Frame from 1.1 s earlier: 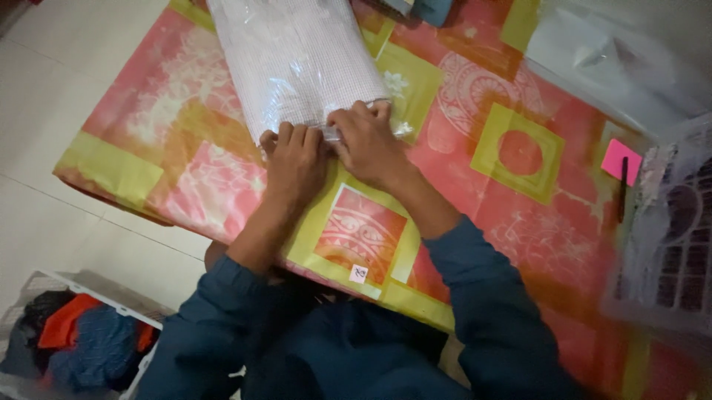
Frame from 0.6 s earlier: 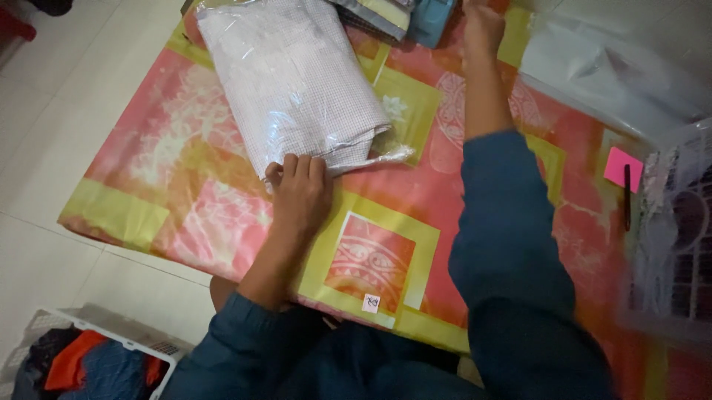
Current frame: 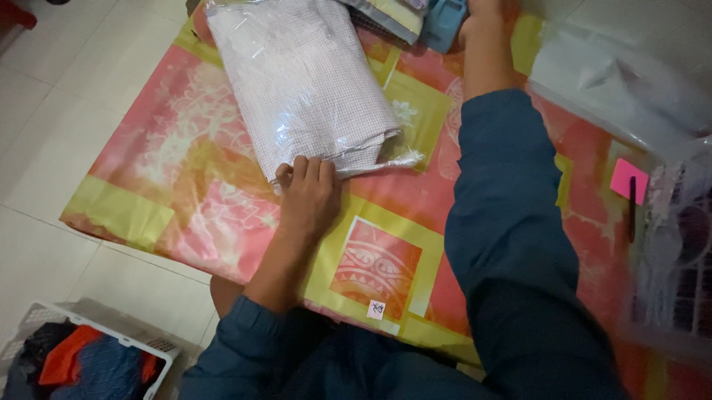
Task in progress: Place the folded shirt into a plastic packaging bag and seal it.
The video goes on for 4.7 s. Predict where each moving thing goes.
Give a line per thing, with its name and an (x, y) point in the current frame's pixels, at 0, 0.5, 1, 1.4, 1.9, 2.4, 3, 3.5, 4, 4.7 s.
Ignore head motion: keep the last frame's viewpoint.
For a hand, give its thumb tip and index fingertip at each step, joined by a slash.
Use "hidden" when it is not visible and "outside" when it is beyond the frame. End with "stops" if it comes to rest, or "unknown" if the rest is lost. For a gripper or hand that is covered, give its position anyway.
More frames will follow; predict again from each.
folded checked shirt in clear plastic bag: (303, 89) (301, 92) (301, 92) (304, 95) (310, 111) (297, 83) (311, 97) stops
piece of clear tape: hidden hidden (429, 50) (430, 60) (343, 166) (342, 160) (336, 158) hidden hidden hidden
left hand: (333, 175)/(327, 178) (323, 174)/(326, 188) (324, 177)/(327, 187) (346, 176)/(331, 181) (325, 170)/(324, 162) (349, 169)/(336, 156) (339, 166)/(330, 166) (334, 164)/(328, 165) (340, 166)/(334, 170) (335, 163)/(331, 164)
right hand: outside outside/(456, 4) (444, 45)/(444, 45) (434, 62)/(426, 57) (351, 164)/(352, 167) (343, 166)/(338, 163) (341, 164)/(341, 158) (342, 157)/(362, 134) (344, 166)/(342, 157) (350, 161)/(349, 154)

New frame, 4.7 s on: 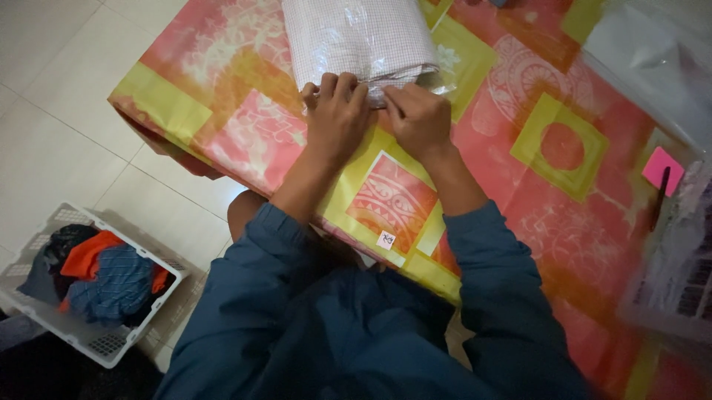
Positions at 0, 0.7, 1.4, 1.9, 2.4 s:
left hand: (368, 97)/(363, 98) (376, 97)/(376, 97) (373, 107)/(378, 104) (378, 108)/(382, 96) (362, 108)/(363, 91)
right hand: (383, 99)/(383, 92) (459, 106)/(466, 88) (440, 89)/(454, 77) (466, 81)/(468, 83) (472, 83)/(474, 82)

